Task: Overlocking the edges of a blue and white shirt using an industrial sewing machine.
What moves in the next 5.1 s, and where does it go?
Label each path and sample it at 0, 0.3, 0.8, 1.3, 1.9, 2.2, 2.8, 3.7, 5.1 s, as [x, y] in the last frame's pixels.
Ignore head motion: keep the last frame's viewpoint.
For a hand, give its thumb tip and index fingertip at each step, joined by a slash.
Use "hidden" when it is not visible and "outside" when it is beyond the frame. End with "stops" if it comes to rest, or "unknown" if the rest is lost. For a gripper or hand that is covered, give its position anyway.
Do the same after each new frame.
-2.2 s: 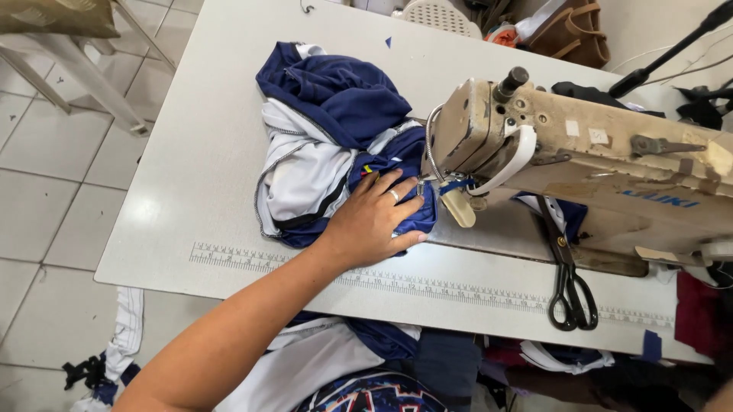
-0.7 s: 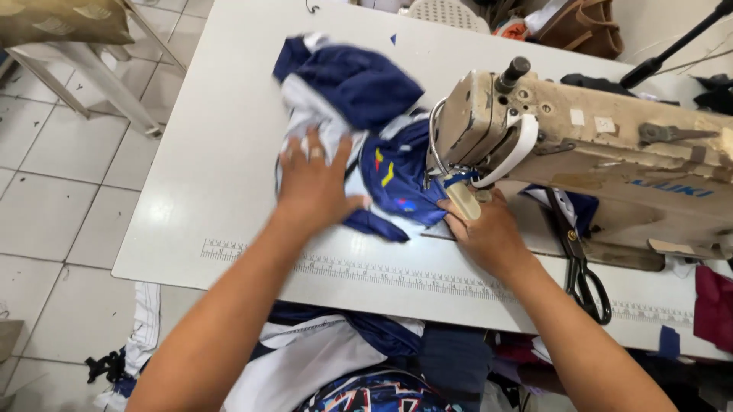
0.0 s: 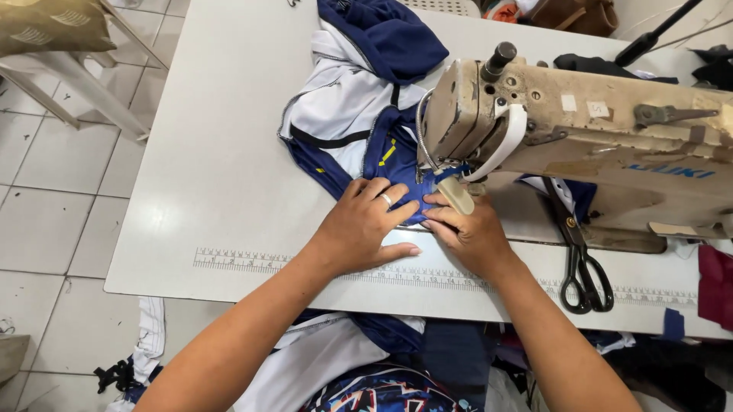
blue and white shirt: [364, 112] [363, 114] [368, 105] [371, 161] [363, 166] [364, 167] [362, 164] [359, 163] [358, 112]
left hand: [419, 253]/[415, 207] [420, 249]/[413, 205] [394, 198]/[371, 149] [433, 345]/[422, 336] [422, 261]/[407, 227] [424, 264]/[409, 208] [420, 264]/[408, 208] [420, 262]/[419, 227] [417, 203]/[417, 171]
right hand: [425, 220]/[425, 216] [426, 215]/[424, 212] [427, 202]/[425, 200] [430, 259]/[421, 246] [441, 305]/[436, 289] [422, 230]/[418, 230] [421, 234]/[421, 236] [439, 301]/[436, 287] [431, 245]/[435, 240]

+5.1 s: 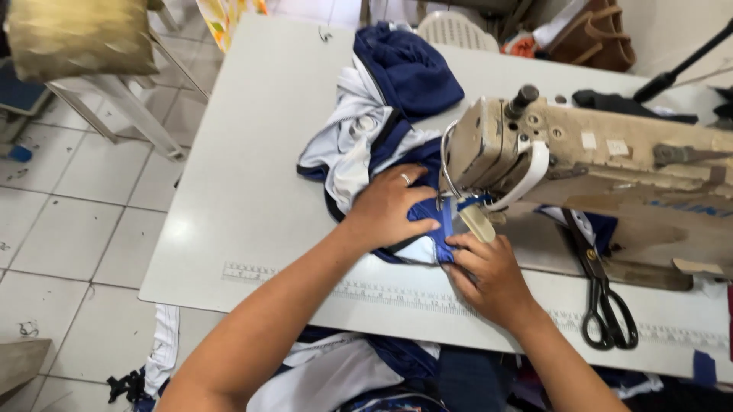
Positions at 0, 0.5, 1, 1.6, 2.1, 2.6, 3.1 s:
blue and white shirt: [380, 137] [388, 184] [387, 185] [380, 192] [380, 176] [374, 172] [375, 164]
left hand: [434, 226]/[435, 194] [445, 352]/[437, 348] [412, 282]/[411, 244] [435, 289]/[446, 267] [428, 263]/[442, 244] [416, 255]/[433, 250] [415, 245]/[442, 231]
right hand: [446, 267]/[451, 263] [438, 290]/[435, 271] [470, 328]/[443, 306] [472, 320]/[445, 309] [461, 298]/[440, 286] [452, 290]/[436, 279] [539, 279]/[538, 257]

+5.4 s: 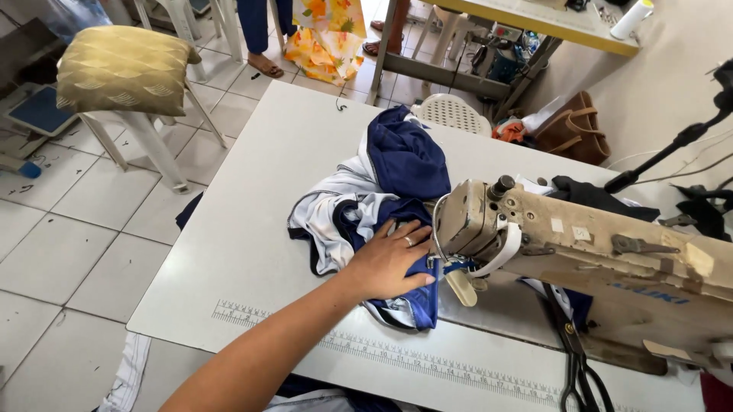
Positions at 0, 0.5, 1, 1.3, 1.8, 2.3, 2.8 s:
blue and white shirt: [369, 208] [337, 189] [303, 249] [301, 251] [311, 245] [306, 258] [296, 259]
left hand: [432, 282]/[430, 248] [383, 243]/[382, 216] [363, 322]/[360, 314] [368, 326]/[363, 322] [368, 330]/[362, 328] [363, 348]/[362, 289] [353, 335]/[351, 280]

